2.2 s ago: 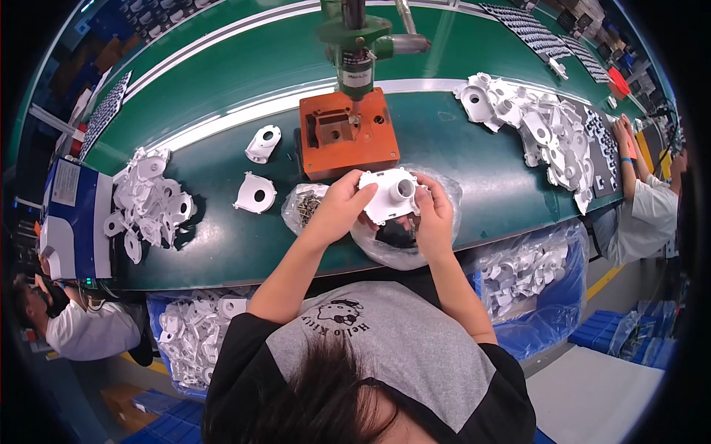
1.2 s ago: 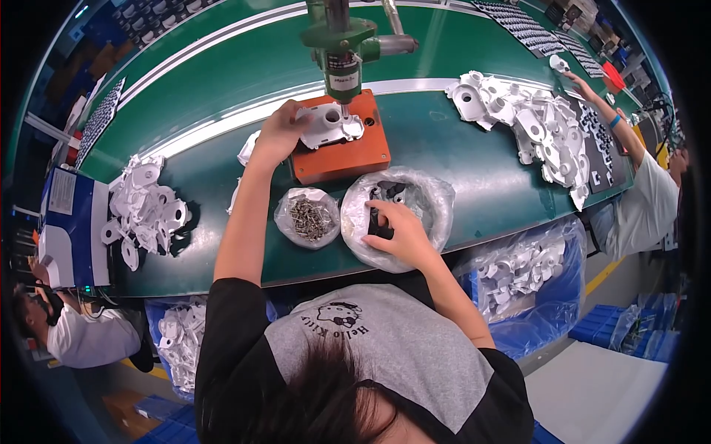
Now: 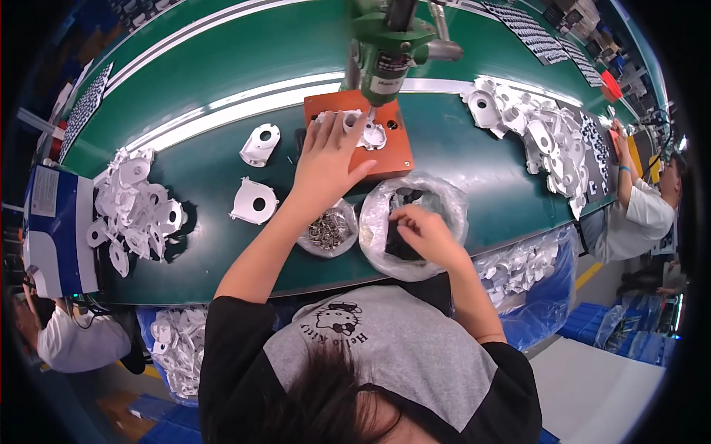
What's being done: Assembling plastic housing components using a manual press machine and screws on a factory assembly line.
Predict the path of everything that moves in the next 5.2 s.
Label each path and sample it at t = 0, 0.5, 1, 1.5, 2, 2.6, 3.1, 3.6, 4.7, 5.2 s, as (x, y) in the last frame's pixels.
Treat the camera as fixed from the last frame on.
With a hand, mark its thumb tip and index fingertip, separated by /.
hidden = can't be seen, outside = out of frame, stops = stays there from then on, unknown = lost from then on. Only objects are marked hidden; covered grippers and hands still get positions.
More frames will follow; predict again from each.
metal press lever with red grip: (439, 20) (439, 20) (439, 20) (439, 20) (439, 20) (439, 20) (439, 20) (439, 20) outside (502, 92)
small black plastic cap: (393, 221) (380, 116) (369, 126) stops
small metal screw: hidden hidden hidden hidden (331, 215) (377, 120) (372, 121) (368, 122) hidden hidden
left hand: (368, 160)/(356, 114) (374, 177)/(353, 128) (374, 175)/(354, 128) (373, 175)/(354, 135) (374, 176)/(357, 135) (375, 176)/(357, 136) (374, 176)/(357, 135) (369, 172)/(353, 138) stops
right hand: (400, 228)/(394, 218) (388, 120)/(388, 114) (375, 141)/(372, 131) (330, 239)/(326, 223) (338, 222)/(334, 214) (378, 118)/(380, 115) (380, 135)/(375, 121) (377, 140)/(371, 121) outside (632, 212)/(607, 199)

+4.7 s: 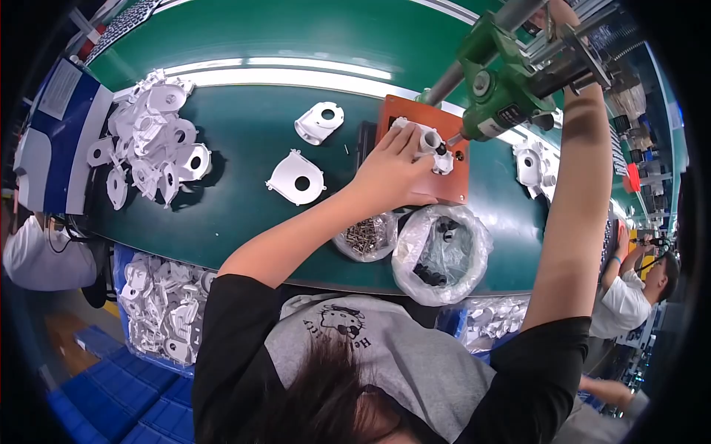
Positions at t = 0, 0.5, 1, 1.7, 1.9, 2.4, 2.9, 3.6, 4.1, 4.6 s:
white plastic housing: (427, 145) (427, 145) (433, 148) (436, 163) (389, 84) (541, 97) stops
white plastic housing: (529, 165) (529, 165) (529, 165) (529, 165) (529, 165) (531, 166) (525, 179) (447, 231) (463, 234) (461, 233)
flat white plastic cover with a hole: (297, 179) (297, 179) (297, 179) (297, 179) (297, 179) (302, 178) (291, 167) (459, 220) (464, 230) (457, 226)
metal press lever with red grip: (544, 39) (589, 190) (587, 120) (548, 88) stops
small black plastic cap: (441, 150) (441, 150) (441, 150) (440, 149) (386, 64) hidden hidden hidden hidden hidden
left hand: (429, 197)/(426, 161) (427, 195)/(422, 159) (429, 183)/(420, 128) (401, 141)/(400, 129) (362, 84)/(347, 68) (301, 185)/(300, 139) (308, 178)/(275, 145) (434, 216)/(431, 204) (435, 238)/(433, 220) (433, 234)/(430, 223)
right hand: (565, 12)/outside (633, 311)/(619, 295) (627, 137)/(617, 103) (508, 179)/(526, 171) (511, 177)/(528, 172) (518, 175)/(528, 174) (531, 191)/(530, 192) (453, 252)/(450, 244) stops

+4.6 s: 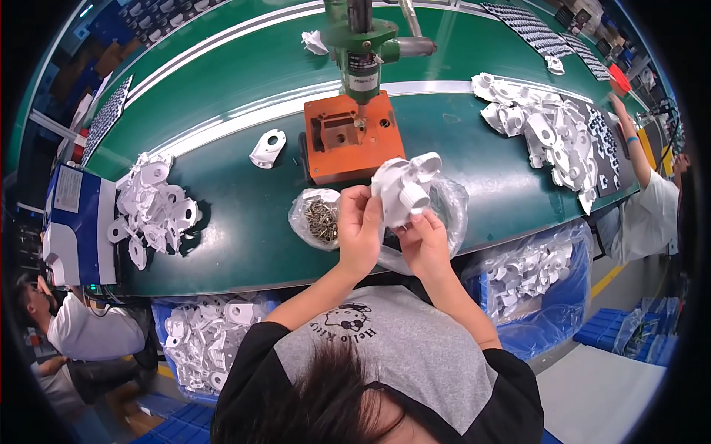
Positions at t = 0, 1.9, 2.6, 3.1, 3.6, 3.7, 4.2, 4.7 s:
white plastic housing: (408, 191) (407, 191) (400, 195) (344, 131) stops
small black plastic cap: hidden hidden hidden hidden (407, 195) (415, 192) (372, 119) (362, 125)
left hand: (373, 200)/(370, 192) (397, 220)/(392, 216) (380, 210)/(371, 187) (321, 112)/(322, 113) (326, 112)/(326, 97) (332, 128)/(328, 109) (340, 145)/(336, 137) (352, 158)/(339, 142)
right hand: (415, 210)/(406, 204) (433, 195)/(417, 183) (411, 217)/(409, 195) (413, 211)/(414, 198) (417, 204)/(412, 187) (419, 198)/(414, 185) (381, 120)/(381, 112) (367, 130)/(367, 123)

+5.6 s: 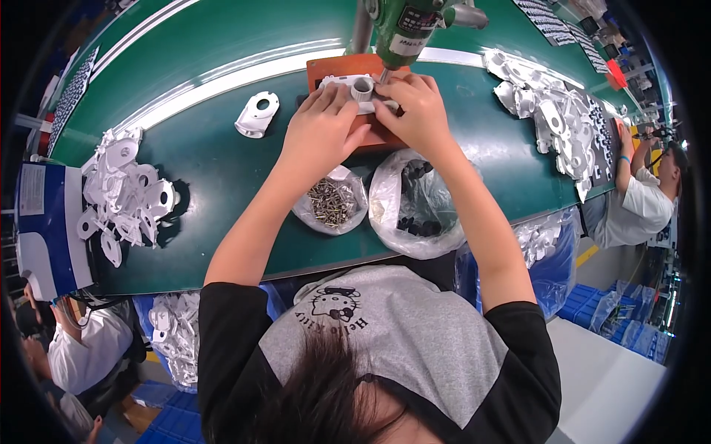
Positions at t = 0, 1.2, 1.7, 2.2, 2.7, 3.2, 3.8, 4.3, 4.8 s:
small metal screw: hidden (334, 193) (391, 139) (395, 86) (389, 85) stops
right hand: (379, 101)/(380, 89) (338, 200)/(335, 189) (402, 135)/(393, 129) (403, 82)/(401, 78) (389, 85)/(393, 79) stops

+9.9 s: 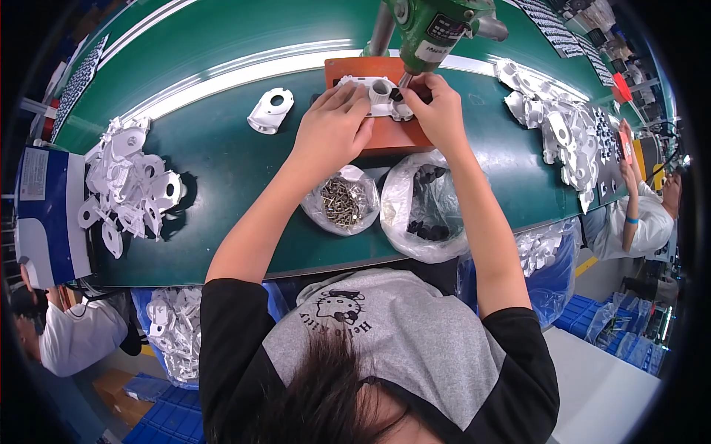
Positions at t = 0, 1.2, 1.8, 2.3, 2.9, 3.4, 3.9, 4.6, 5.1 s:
metal press lever with red grip: hidden hidden hidden hidden hidden hidden (506, 6) outside (523, 109)
small metal screw: (403, 89) (405, 89) (405, 90) (401, 90) (398, 91) (389, 92) (389, 92) (389, 92) hidden
right hand: (403, 89)/(410, 85) (407, 89)/(410, 85) (405, 90)/(407, 85) (403, 92)/(405, 89) (404, 103)/(401, 93) (428, 94)/(423, 89) (523, 4)/outside unknown

